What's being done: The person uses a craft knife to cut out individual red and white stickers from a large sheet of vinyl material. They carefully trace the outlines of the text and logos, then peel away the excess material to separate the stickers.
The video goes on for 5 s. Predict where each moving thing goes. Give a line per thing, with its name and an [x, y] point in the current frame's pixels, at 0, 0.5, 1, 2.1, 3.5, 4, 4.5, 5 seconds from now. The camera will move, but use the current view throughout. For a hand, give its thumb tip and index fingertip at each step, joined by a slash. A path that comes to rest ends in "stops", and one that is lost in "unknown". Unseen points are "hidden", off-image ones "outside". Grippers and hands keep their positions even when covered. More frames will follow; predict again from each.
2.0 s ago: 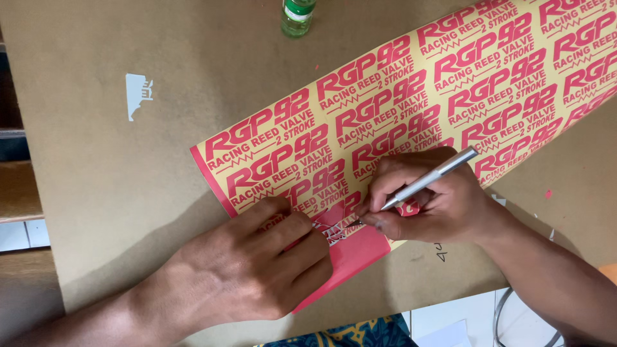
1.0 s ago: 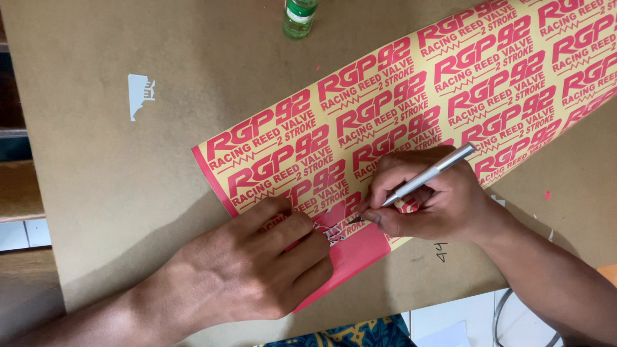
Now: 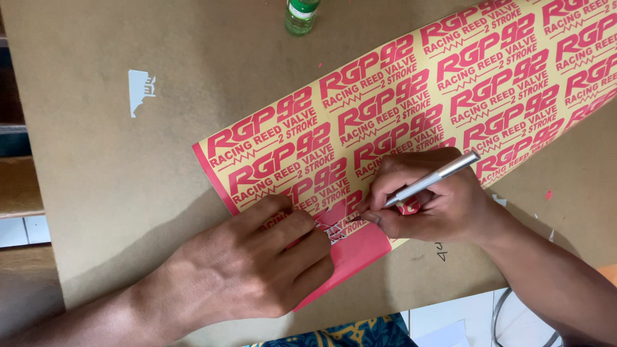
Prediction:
silver craft knife: [421, 185] [421, 183] [423, 180] [421, 182] [414, 160] [416, 159] [412, 161] [422, 168]
right hand: [370, 216]/[372, 208] [370, 215]/[373, 207] [373, 214]/[377, 203] [370, 218]/[376, 205] [362, 198]/[370, 186] [365, 197]/[372, 184] [365, 199]/[369, 186] [367, 201]/[374, 189]

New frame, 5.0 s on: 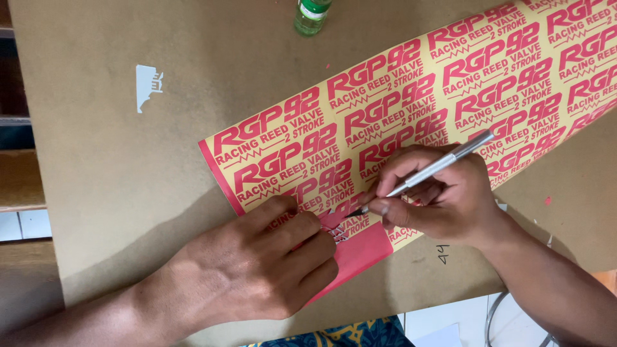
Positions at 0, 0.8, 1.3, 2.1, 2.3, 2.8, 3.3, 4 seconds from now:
silver craft knife: [428, 172] [408, 175] [427, 167] [424, 179] [422, 177] [417, 177] [430, 184] [418, 199]
right hand: [371, 204]/[379, 192] [354, 205]/[365, 194] [369, 198]/[380, 188] [366, 204]/[379, 199] [367, 204]/[375, 199] [365, 209]/[372, 201] [373, 219]/[385, 198] [363, 227]/[372, 222]

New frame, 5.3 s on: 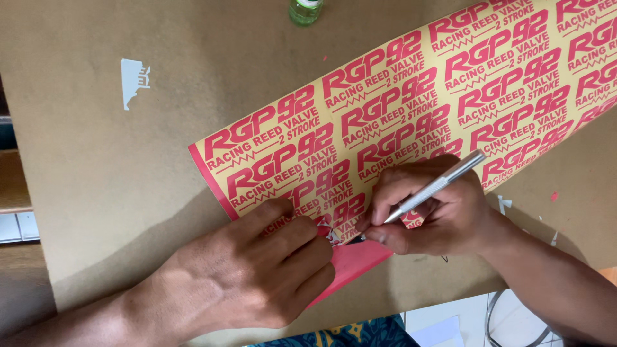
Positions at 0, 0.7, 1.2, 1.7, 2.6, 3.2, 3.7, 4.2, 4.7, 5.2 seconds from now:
silver craft knife: [424, 194] [420, 199] [417, 177] [434, 167] [411, 169] [407, 177] [403, 173] stops
red and yellow vinyl sticker sheet: [414, 122] [414, 122] [415, 127] [423, 126] [419, 147] [415, 142] [415, 136] [417, 132] stops
left hand: [315, 248]/[305, 260] [313, 247]/[307, 261] [308, 240]/[300, 259] [312, 280]/[289, 254] [290, 284]/[270, 276] [290, 278]/[273, 274] [294, 276]/[269, 274] stops
right hand: [367, 230]/[374, 220] [359, 230]/[372, 223] [361, 211]/[372, 205] [376, 180]/[388, 171] [358, 192]/[372, 194] [366, 206]/[367, 203] [364, 210]/[362, 202] [355, 201]/[364, 198] [351, 198]/[360, 199] [346, 193]/[360, 189]

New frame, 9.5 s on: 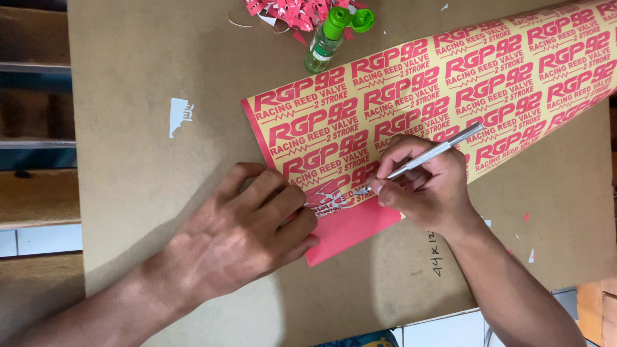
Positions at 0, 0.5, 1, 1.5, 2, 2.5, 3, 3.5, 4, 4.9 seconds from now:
silver craft knife: [423, 157] [417, 166] [417, 165] [418, 163] [418, 164] [414, 166] [417, 166] [421, 161] [418, 166] [383, 192]
right hand: [370, 182]/[381, 177] [372, 189]/[380, 188] [375, 188]/[377, 186] [369, 188]/[379, 185] [370, 187]/[380, 186] [366, 191]/[374, 188] [369, 189]/[376, 186] [372, 185]/[384, 183] [367, 189]/[376, 186] [343, 199]/[348, 180]

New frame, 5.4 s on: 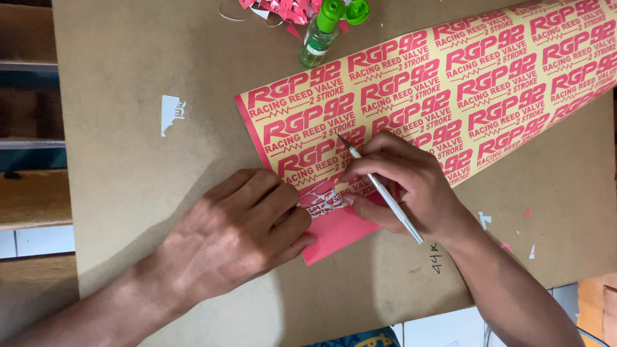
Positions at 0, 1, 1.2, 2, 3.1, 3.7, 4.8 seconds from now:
silver craft knife: [381, 188] [379, 188] [379, 189] [483, 145] [400, 153] stops
right hand: [340, 197]/[345, 177] [340, 196]/[344, 179] [340, 195]/[343, 178] [432, 136]/[413, 123] [348, 175]/[360, 169] [350, 167]/[361, 166] [347, 174]/[360, 171]

